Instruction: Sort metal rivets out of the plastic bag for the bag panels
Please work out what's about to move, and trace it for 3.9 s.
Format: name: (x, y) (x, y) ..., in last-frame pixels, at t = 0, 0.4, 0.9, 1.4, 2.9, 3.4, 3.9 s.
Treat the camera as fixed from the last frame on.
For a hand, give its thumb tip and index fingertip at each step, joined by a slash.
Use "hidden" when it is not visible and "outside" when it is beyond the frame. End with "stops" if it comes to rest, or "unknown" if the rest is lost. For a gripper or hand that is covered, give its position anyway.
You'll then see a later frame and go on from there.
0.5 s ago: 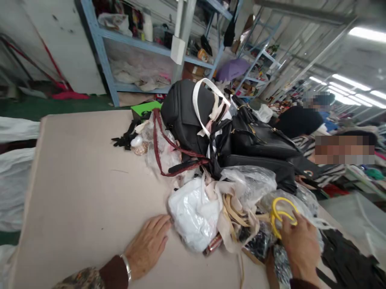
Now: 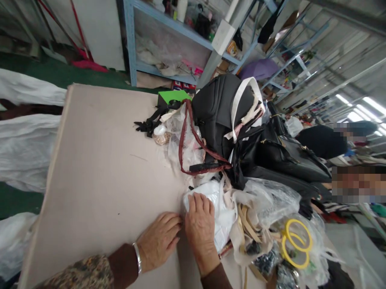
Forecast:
white plastic bag: (212, 210) (229, 219) (241, 221) (212, 213) (205, 213) (214, 224) (214, 224)
bundle of beige straps: (249, 229) (249, 229) (249, 229) (249, 229) (249, 229) (248, 225) (242, 211)
right hand: (192, 210)/(189, 196) (228, 209)/(230, 204) (253, 211)/(254, 205) (185, 198)/(181, 188) (216, 213)/(215, 196) (244, 250)/(271, 233) (249, 217)/(262, 204)

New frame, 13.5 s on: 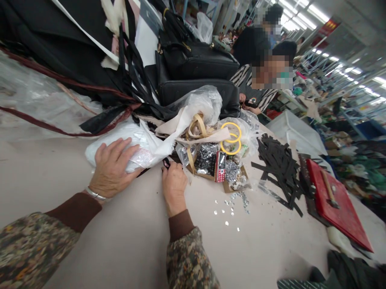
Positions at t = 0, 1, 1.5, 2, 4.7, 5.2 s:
clear bag of metal rivets: (234, 172) (234, 172) (234, 172) (234, 172) (238, 172) (277, 280)
pink pen and snips with black fabric strip: (168, 162) (169, 223) (180, 247) hidden (142, 228) (142, 228)
right hand: (165, 168)/(168, 166) (177, 250)/(175, 254) outside (252, 241)/(245, 227) (244, 166)/(239, 168) outside/(289, 276)

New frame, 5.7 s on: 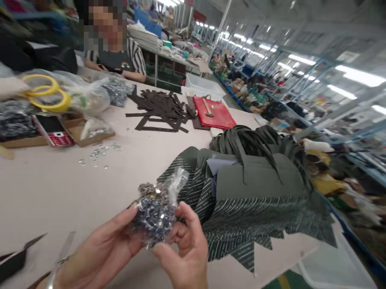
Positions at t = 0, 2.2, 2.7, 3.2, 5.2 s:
clear bag of metal rivets: (157, 213) (170, 209) (173, 217) (177, 218) (145, 209)
right hand: (152, 247)/(177, 206) (175, 240)/(190, 203) (196, 213)/(197, 194) (207, 198)/(196, 203) (164, 183)/(160, 189)

